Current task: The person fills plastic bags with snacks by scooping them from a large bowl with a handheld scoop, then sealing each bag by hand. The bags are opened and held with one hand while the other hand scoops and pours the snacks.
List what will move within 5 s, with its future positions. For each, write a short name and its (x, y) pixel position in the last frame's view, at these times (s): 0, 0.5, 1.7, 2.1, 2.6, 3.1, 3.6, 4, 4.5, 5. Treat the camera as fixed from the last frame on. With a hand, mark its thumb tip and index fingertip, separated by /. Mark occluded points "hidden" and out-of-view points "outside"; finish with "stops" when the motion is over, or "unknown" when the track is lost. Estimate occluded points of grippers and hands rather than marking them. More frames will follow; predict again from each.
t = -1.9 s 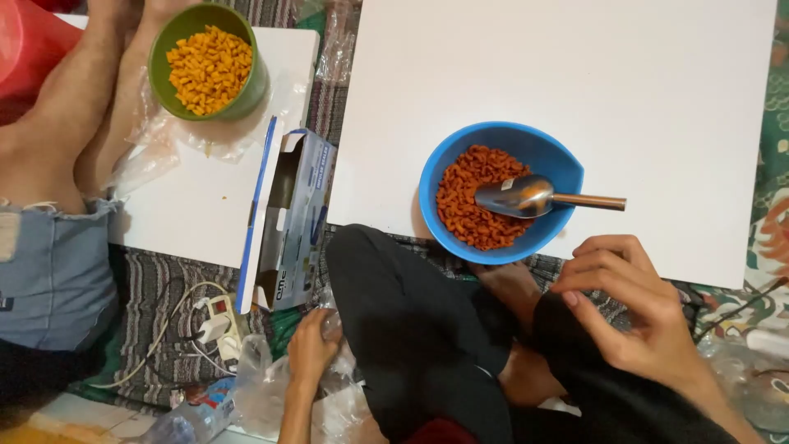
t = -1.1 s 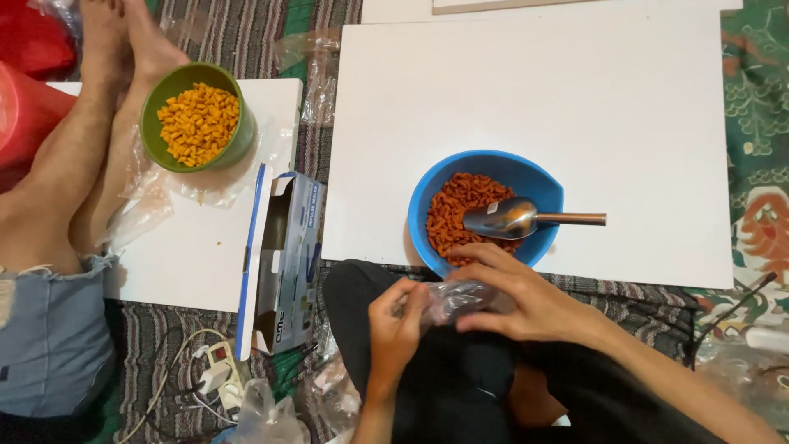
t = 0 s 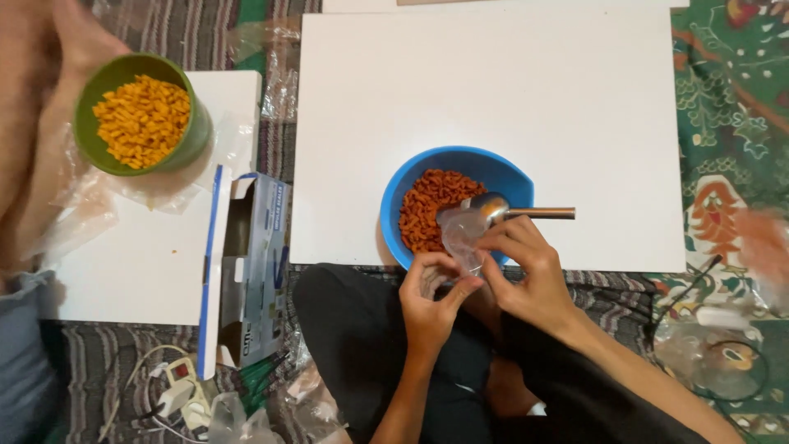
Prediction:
small clear plastic bag: (464, 241) (469, 261) (439, 229) (432, 230) (431, 226) (429, 225) (424, 229) (419, 230) (408, 220) (434, 218)
metal scoop: (496, 210) (496, 210) (496, 210) (488, 215) (488, 205) (487, 202) (497, 221) (493, 227) (515, 211) (532, 199)
left hand: (485, 280)/(456, 266) (438, 255)/(441, 283) (444, 231)/(432, 207) (423, 225)/(427, 215) (423, 225)/(423, 216) (420, 227)/(422, 219) (415, 224)/(418, 217) (408, 225)/(409, 218) (394, 213)/(403, 200) (432, 210)/(428, 206)
right hand: (480, 250)/(472, 253) (498, 263)/(484, 267) (462, 219)/(455, 214) (491, 228)/(490, 204) (494, 210)/(499, 188) (497, 205)/(503, 189) (505, 203)/(513, 201) (512, 218)/(504, 205) (536, 195)/(537, 190) (551, 186)/(556, 170)

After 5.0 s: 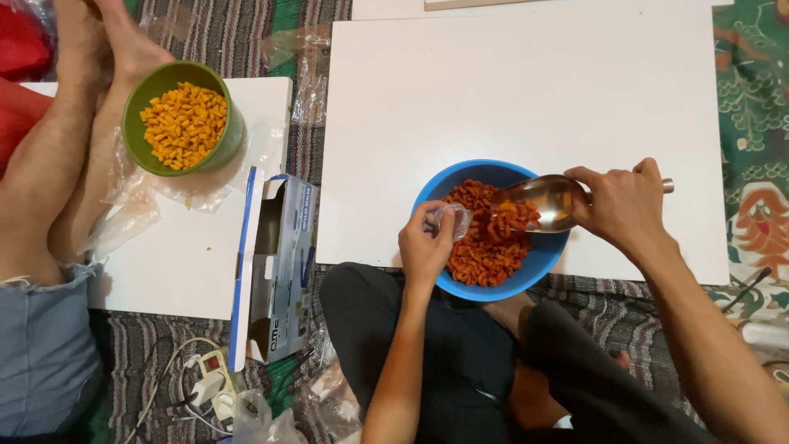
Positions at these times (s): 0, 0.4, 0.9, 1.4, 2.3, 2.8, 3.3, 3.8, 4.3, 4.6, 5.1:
small clear plastic bag: (451, 221) (460, 225) (466, 231) (458, 231) (488, 223) (504, 249) (450, 232) (442, 232) (459, 228) (469, 232) (467, 235)
metal scoop: (551, 203) (541, 206) (522, 206) (540, 199) (533, 217) (533, 217) (515, 214) (503, 217) (563, 186) (546, 193) (519, 203)
left hand: (449, 213)/(445, 209) (461, 213)/(459, 211) (459, 209)/(465, 209) (462, 216)/(463, 208) (478, 226)/(480, 215) (482, 237)/(487, 217) (425, 228)/(427, 228) (421, 227)/(430, 218) (438, 225)/(446, 215) (455, 229)/(462, 214) (457, 230)/(471, 208)
right hand: (569, 191)/(574, 176) (565, 187)/(563, 173) (520, 207)/(559, 187) (567, 175)/(570, 168) (502, 211)/(502, 202) (523, 218)/(503, 212) (541, 203)/(532, 188) (520, 199)/(498, 192) (581, 169)/(568, 151) (558, 159)/(537, 146) (532, 150)/(518, 156)

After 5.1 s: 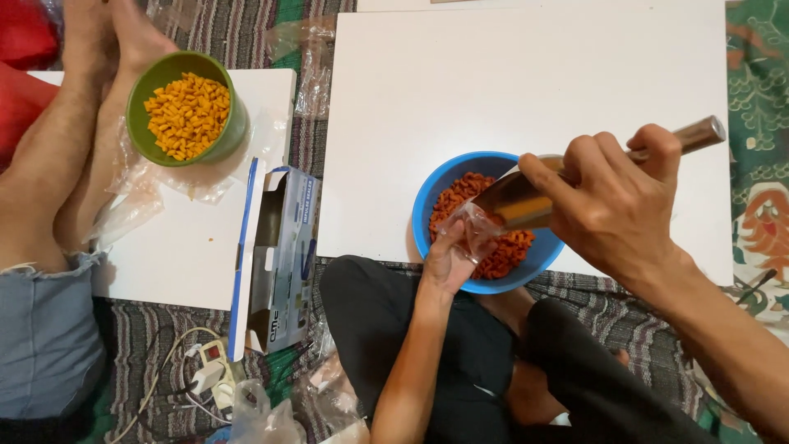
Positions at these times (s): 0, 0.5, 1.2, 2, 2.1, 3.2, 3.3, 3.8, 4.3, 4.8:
small clear plastic bag: (472, 231) (477, 225) (502, 213) (493, 231) (493, 230) (443, 230) (442, 227) (465, 222) stops
metal scoop: (528, 197) (534, 202) (512, 198) (512, 198) (512, 198) (502, 210) (509, 207) (569, 188) (543, 204) (547, 196)
left hand: (462, 224)/(477, 203) (465, 229)/(474, 204) (480, 222)/(480, 199) (462, 221)/(470, 222) (463, 224)/(467, 226) (425, 232)/(423, 231) (424, 221)/(424, 227) (449, 227)/(444, 218) (457, 228)/(470, 200) (447, 232)/(463, 201)
right hand: (542, 144)/(527, 150) (549, 192)/(544, 161) (507, 219)/(518, 205) (510, 219)/(506, 205) (513, 218)/(512, 208) (521, 200)/(524, 193) (531, 197)/(538, 191) (619, 173)/(623, 164) (587, 166)/(601, 164) (615, 184)/(623, 160)

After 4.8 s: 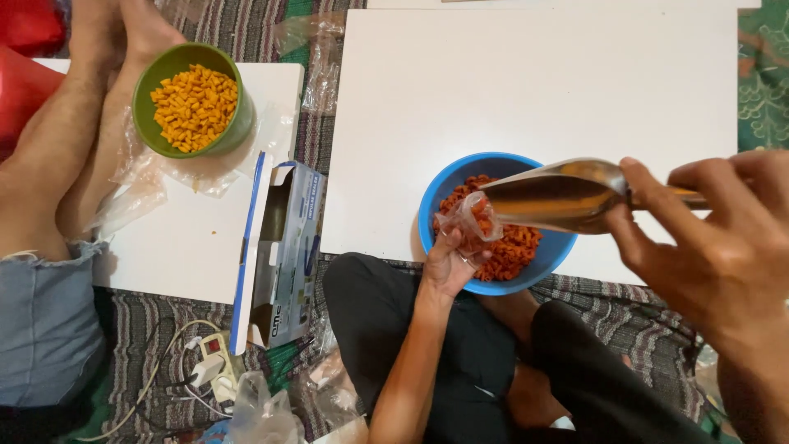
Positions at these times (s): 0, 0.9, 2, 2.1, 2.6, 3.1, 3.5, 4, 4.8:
small clear plastic bag: (472, 222) (500, 227) (503, 220) (507, 216) (510, 222) (522, 223) (516, 222) (515, 219) (504, 228)
metal scoop: (567, 196) (522, 203) stops
left hand: (456, 231)/(472, 201) (478, 234)/(484, 207) (473, 215)/(489, 200) (471, 213)/(483, 205) (487, 217)/(489, 214) (498, 209)/(500, 197) (502, 225)/(495, 209) (484, 217)/(482, 218) (490, 226)/(480, 203)
right hand: (628, 187)/(639, 163) (521, 215)/(523, 209) (518, 217)/(513, 220) (530, 210)/(527, 211) (493, 247)/(501, 220) (508, 227)/(527, 230) (519, 228)/(528, 220) (510, 237)/(526, 234) (521, 254)/(518, 222)

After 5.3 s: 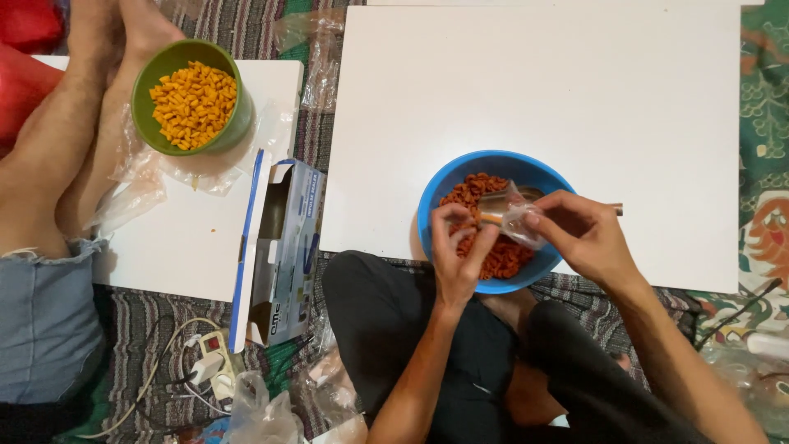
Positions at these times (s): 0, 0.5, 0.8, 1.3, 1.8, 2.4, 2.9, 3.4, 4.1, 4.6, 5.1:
small clear plastic bag: (507, 216) (506, 225) (507, 227) (503, 225) (501, 235) (444, 211) (452, 239) (440, 224) (473, 207) (483, 213) (486, 214)
metal scoop: (525, 201) (525, 201) (525, 201) (525, 201) (525, 201) (519, 212) (503, 199) (516, 202) (598, 178) (585, 174) (595, 176)
left hand: (496, 227)/(470, 208) (501, 230)/(505, 223) (489, 227)/(498, 220) (487, 224)/(481, 203) (482, 227)/(501, 223) (421, 219)/(436, 214) (412, 206)/(439, 211) (407, 209)/(417, 212) (440, 207)/(456, 192) (454, 211)/(474, 201) (453, 217)/(476, 203)
right hand: (527, 222)/(526, 216) (526, 221)/(529, 205) (531, 218)/(532, 221) (526, 232)/(514, 231) (537, 241)/(517, 239) (536, 223)/(556, 199) (519, 182)/(521, 172) (536, 185)/(534, 180) (632, 156)/(639, 143) (625, 146)/(640, 126) (622, 165)/(637, 153)

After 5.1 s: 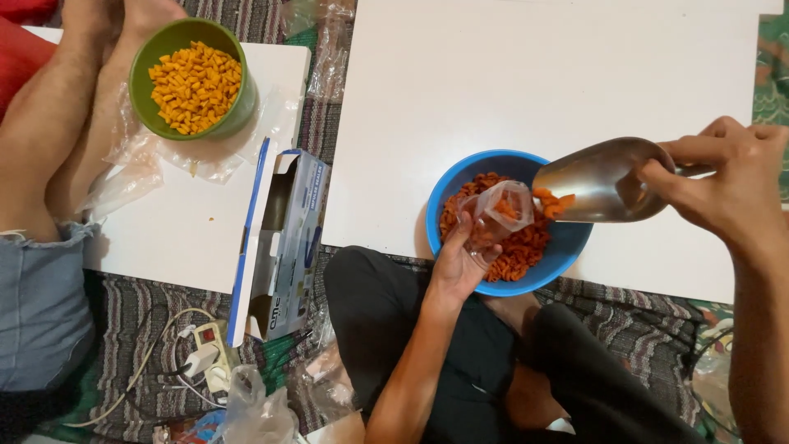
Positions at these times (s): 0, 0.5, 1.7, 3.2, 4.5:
small clear plastic bag: (496, 213) (481, 218) (521, 239) (532, 233) (514, 238)
metal scoop: (611, 180) (536, 216) (536, 204) stops
left hand: (463, 215)/(485, 202) (462, 228)/(475, 210) (500, 234)/(496, 230) (527, 276)/(521, 209) (495, 234)/(493, 213)
right hand: (639, 169)/(654, 158) (554, 210)/(560, 185) (530, 231)/(537, 231) (558, 225)/(555, 211) (517, 245)/(519, 238)

